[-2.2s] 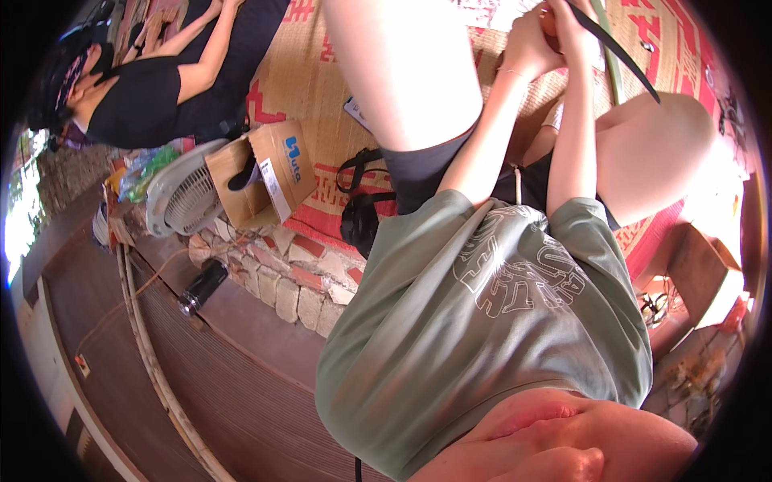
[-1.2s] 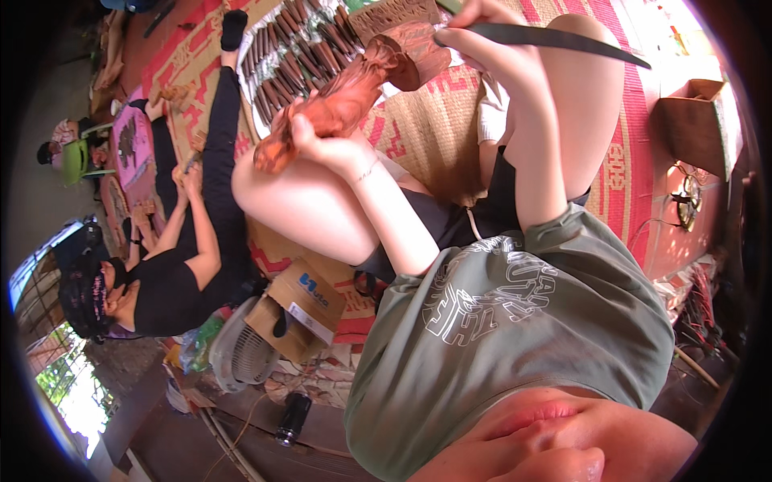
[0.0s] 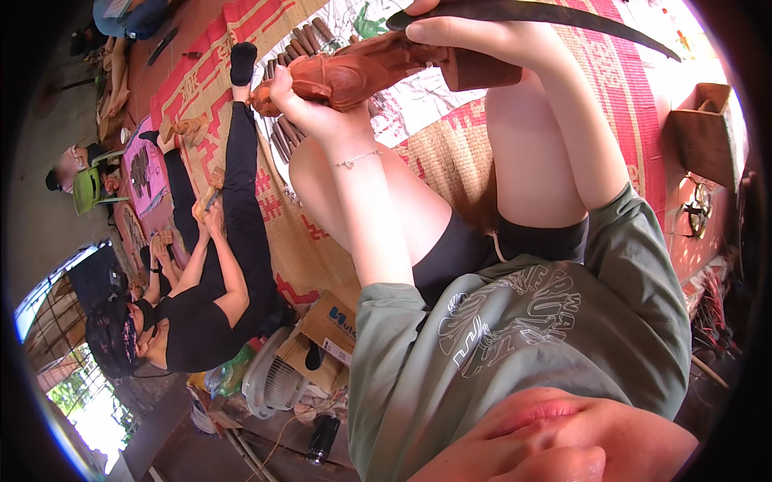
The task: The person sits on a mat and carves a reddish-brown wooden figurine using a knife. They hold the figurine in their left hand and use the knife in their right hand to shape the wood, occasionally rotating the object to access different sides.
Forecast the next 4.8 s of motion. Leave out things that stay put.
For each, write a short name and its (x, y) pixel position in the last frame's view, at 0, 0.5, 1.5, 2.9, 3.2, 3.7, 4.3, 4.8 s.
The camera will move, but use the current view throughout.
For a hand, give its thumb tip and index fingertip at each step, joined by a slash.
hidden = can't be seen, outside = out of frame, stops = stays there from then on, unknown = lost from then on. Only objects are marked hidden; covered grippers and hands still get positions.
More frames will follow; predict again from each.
reddish-brown wooden figurine: (376, 65) (371, 68) (369, 76) (427, 43) (436, 49) (514, 79) (453, 62) (421, 75)
long dark carving knife: (537, 12) (524, 36) (506, 16) hidden hidden outside outside outside
left hand: (274, 72)/(301, 59) (293, 57)/(313, 50) (286, 72)/(314, 55) (269, 126)/(302, 42) (300, 84)/(331, 58) (491, 147)/(488, 142) (494, 111)/(485, 121) (462, 110)/(463, 107)
right hand: (413, 33)/(424, 13) (414, 66)/(415, 45) (403, 58)/(412, 49) outside outside outside outside (432, 8)/(433, 8)

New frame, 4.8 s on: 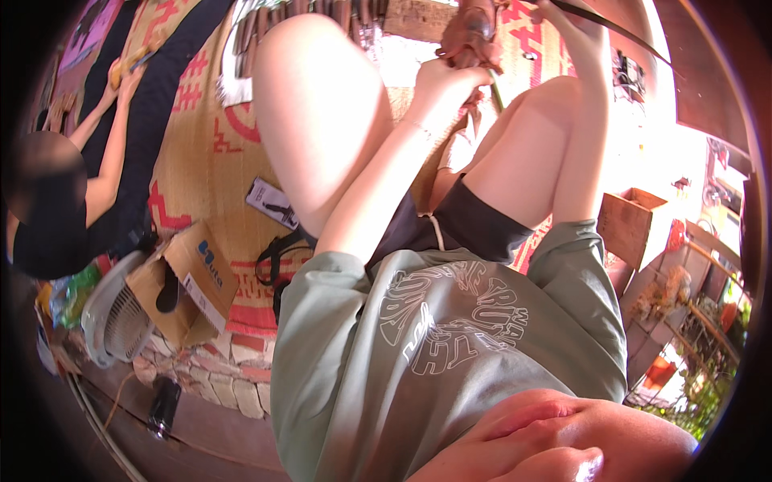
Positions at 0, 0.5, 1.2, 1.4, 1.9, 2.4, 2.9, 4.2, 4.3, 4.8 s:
reddish-brown wooden figurine: (473, 30) (479, 35) (481, 14) (476, 1) (488, 7) (481, 7) (479, 4) (487, 9) stops
long dark carving knife: (613, 27) (526, 7) (628, 44) (631, 45) (602, 39) (610, 41) (616, 36) (623, 42) (628, 42) (591, 19)
left hand: (487, 76)/(484, 76) (477, 86)/(475, 87) (486, 76)/(482, 63) (480, 68)/(475, 53) (491, 79)/(487, 67) (489, 76)/(488, 72) (482, 77)/(484, 74) stops
right hand: outside (512, 6)/(509, 5) (582, 38)/(566, 34) (577, 34)/(564, 34) (561, 40)/(546, 38) (569, 44)/(554, 39) (579, 29)/(559, 26) (563, 19)/(561, 26) (578, 25)/(576, 33) (551, 14)/(553, 13)

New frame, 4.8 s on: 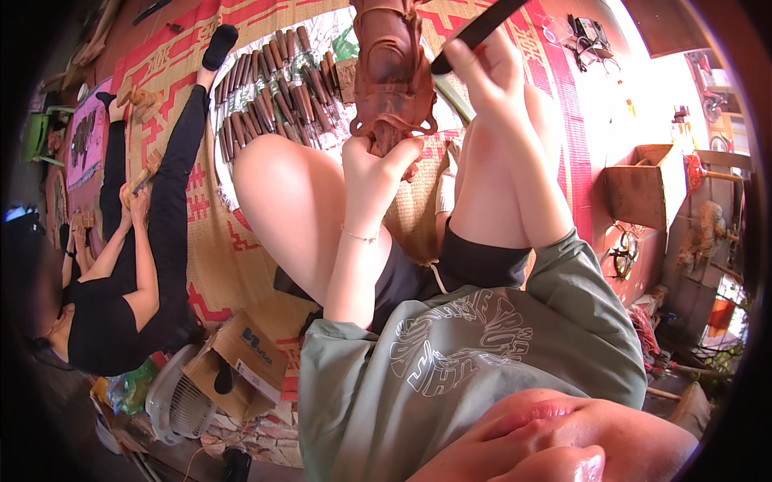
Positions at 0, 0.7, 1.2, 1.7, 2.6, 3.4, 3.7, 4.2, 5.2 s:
reddish-brown wooden figurine: (392, 66) (433, 69) (413, 79) (393, 114) (366, 120) (392, 131) (401, 131) stops
long dark carving knife: (485, 24) hidden hidden (403, 24) (500, 13) (486, 32) (475, 33) stops
left hand: (414, 142)/(413, 139) (429, 167)/(437, 148) (371, 133)/(406, 102) (412, 139)/(426, 107) (398, 146)/(384, 89) (426, 148)/(400, 98) (428, 151)/(410, 105) stops
right hand: (444, 47)/(449, 40) outside outside (396, 9)/(384, 17) (452, 35)/(434, 42) (401, 95)/(405, 84) (402, 99)/(405, 88) (402, 106)/(404, 92) (409, 101)/(414, 87)

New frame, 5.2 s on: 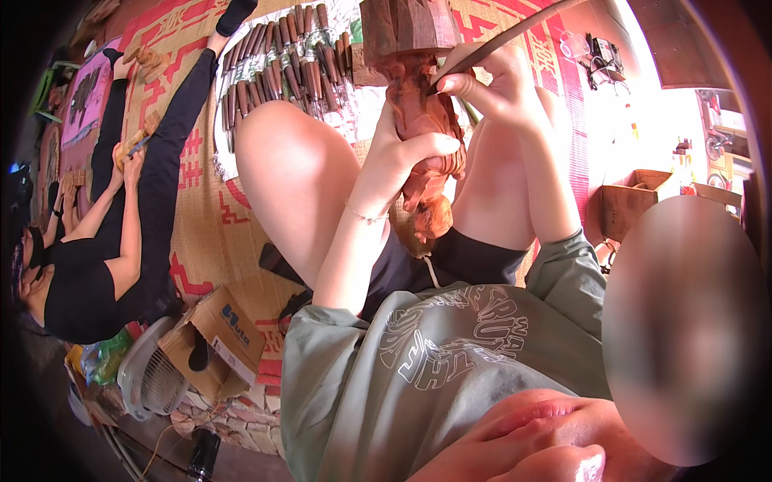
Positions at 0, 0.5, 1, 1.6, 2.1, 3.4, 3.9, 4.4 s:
reddish-brown wooden figurine: (422, 114) (426, 112) (420, 113) (421, 112) (412, 115) (400, 114) stops
long dark carving knife: (509, 34) (532, 34) (514, 44) (500, 28) (483, 30) (478, 38) (477, 48) (474, 44)
left hand: (448, 140)/(435, 92) (456, 144)/(438, 96) (447, 139)/(437, 95) (446, 139)/(447, 100) (437, 144)/(429, 100) (429, 145)/(416, 97) (424, 143)/(420, 105) (422, 141)/(418, 104)
right hand: (435, 82)/(441, 70) (442, 71)/(443, 64) (436, 78)/(443, 74) (435, 83)/(441, 72) (426, 83)/(434, 75) (411, 84)/(415, 75) (414, 90)/(416, 77) (409, 84)/(413, 72)

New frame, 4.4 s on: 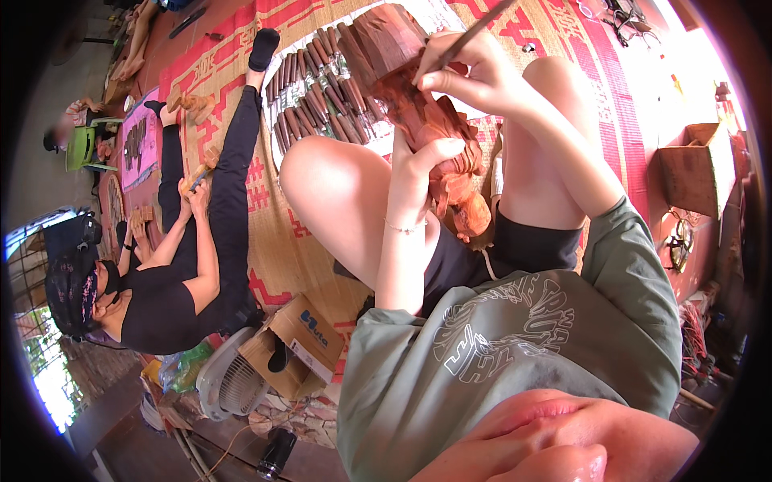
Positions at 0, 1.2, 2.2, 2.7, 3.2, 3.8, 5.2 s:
reddish-brown wooden figurine: (426, 120) (425, 120) (423, 120) (428, 120) (427, 123) (427, 133) (394, 17)
long dark carving knife: (468, 36) (457, 36) (450, 32) (460, 39) (447, 29) outside outside
left hand: (449, 138)/(442, 103) (451, 141)/(436, 99) (447, 140)/(437, 101) (450, 145)/(441, 100) (448, 138)/(444, 103) (451, 145)/(461, 119) (434, 30)/(420, 9)
right hand: (420, 89)/(423, 76) (421, 86)/(424, 77) (415, 80)/(421, 75) (421, 87)/(423, 73) (416, 78)/(422, 72) outside outside

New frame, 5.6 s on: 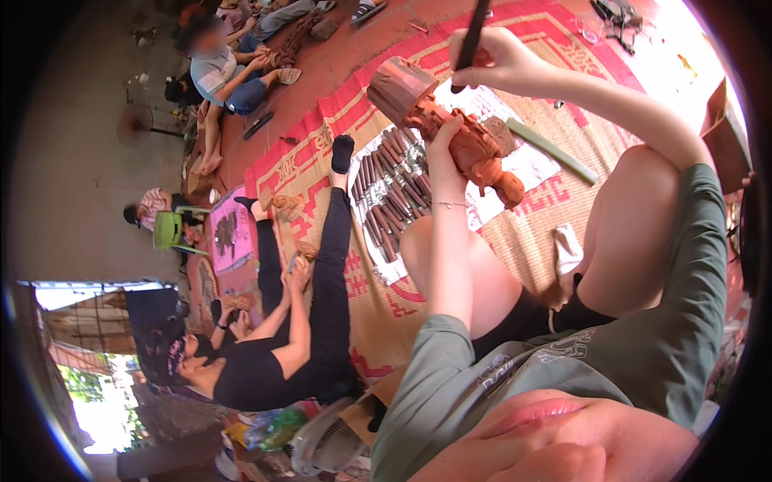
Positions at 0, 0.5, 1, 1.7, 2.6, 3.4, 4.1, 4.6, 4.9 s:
reddish-brown wooden figurine: (449, 133) (466, 134) (472, 136) (478, 139) (478, 146) (475, 147) (480, 143) stops
long dark carving knife: (474, 33) (524, 64) (491, 64) (485, 60) (481, 61) (481, 62) (484, 52) (486, 55) (488, 47)
left hand: (449, 117)/(451, 110) (460, 113)/(472, 107) (489, 131)/(471, 110) (498, 134)/(475, 113) (486, 134)/(493, 134) (483, 133)/(488, 130) (486, 130)/(493, 131) (497, 136)/(491, 122) (496, 131)/(492, 115)
right hand: (452, 78)/(455, 69) (472, 101)/(477, 99) (472, 102)/(476, 94) (460, 96)/(459, 86) (466, 92)/(470, 86) (464, 94)/(472, 84) (462, 89)/(466, 82) (467, 99)/(476, 88) (469, 94)/(479, 84)

